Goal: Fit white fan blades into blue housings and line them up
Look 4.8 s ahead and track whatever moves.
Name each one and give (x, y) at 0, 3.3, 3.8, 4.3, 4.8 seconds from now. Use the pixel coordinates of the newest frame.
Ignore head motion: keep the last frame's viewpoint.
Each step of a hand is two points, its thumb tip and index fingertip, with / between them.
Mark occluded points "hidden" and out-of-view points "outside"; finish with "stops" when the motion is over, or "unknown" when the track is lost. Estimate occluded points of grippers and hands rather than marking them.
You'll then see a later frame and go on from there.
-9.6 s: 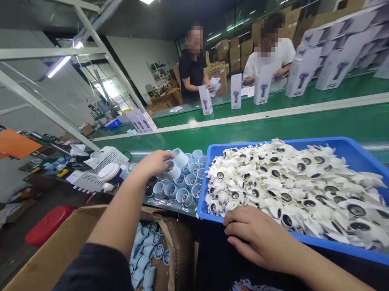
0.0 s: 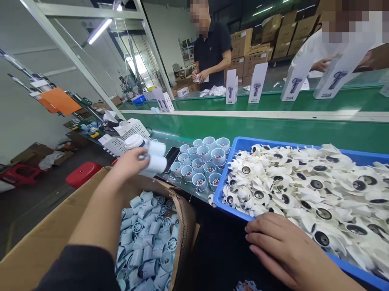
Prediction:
light blue fan housing: hidden outside hidden outside (320, 242)
left hand: (150, 159)/(150, 156) outside unknown

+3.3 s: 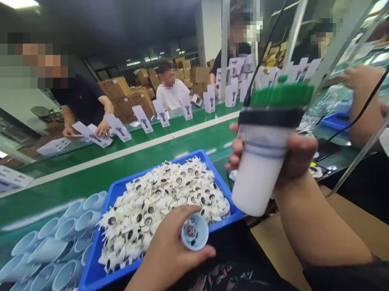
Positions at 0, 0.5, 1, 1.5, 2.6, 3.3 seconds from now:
white electric screwdriver with green cap: (266, 150) (244, 141) (251, 136) (279, 156) (279, 156) hidden
light blue fan housing: (194, 232) (209, 231) (205, 234) (147, 259) (142, 257) (146, 265)
left hand: (208, 248)/(198, 212) (221, 235)/(210, 225) (211, 244)/(200, 210) (160, 270)/(150, 236) (148, 269)/(143, 236) (147, 260)/(144, 241)
right hand: (295, 139)/(239, 127) (247, 76)/(204, 133) (215, 97)/(201, 121) unknown

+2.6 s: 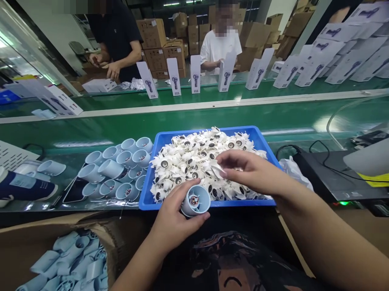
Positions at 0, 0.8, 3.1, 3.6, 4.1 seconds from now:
white electric screwdriver with green cap: (372, 158) hidden (367, 112) (365, 135) (363, 156)
light blue fan housing: (196, 200) (205, 208) (222, 122) stops
light blue fan housing: hidden hidden (275, 196) (274, 193) (201, 189)
left hand: (205, 211)/(200, 184) (209, 205)/(211, 188) (291, 203)/(280, 189) (286, 205)/(277, 177) (214, 196)/(203, 177)
right hand: (214, 170)/(215, 166) (208, 207)/(205, 205) unknown

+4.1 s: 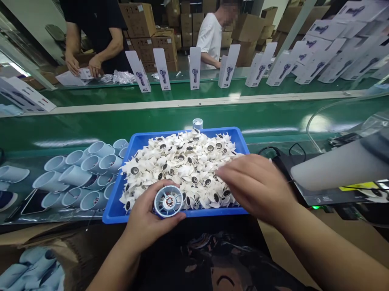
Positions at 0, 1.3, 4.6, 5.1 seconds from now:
white electric screwdriver with green cap: (349, 162) (349, 162) (384, 129) (372, 136)
light blue fan housing: (168, 201) (179, 205) (181, 127) (181, 127)
light blue fan housing: hidden hidden (231, 226) (229, 212)
left hand: (181, 210)/(172, 187) (183, 216)/(179, 193) (253, 235)/(238, 217) (239, 229)/(234, 190)
right hand: (213, 173)/(214, 165) (179, 211)/(174, 198) unknown

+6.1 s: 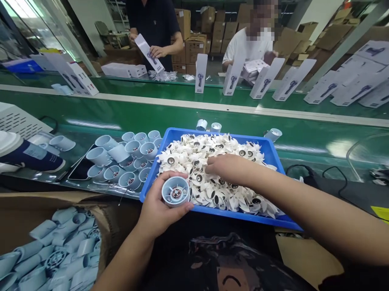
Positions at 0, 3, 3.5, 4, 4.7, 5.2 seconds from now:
light blue fan housing: (202, 124) (233, 125) (244, 109) (268, 213) (274, 224) (199, 182)
left hand: (192, 203)/(178, 179) (228, 127)/(233, 123) (216, 125)/(224, 105) (298, 235)/(293, 203) (301, 251)/(289, 210) (210, 188)/(199, 169)

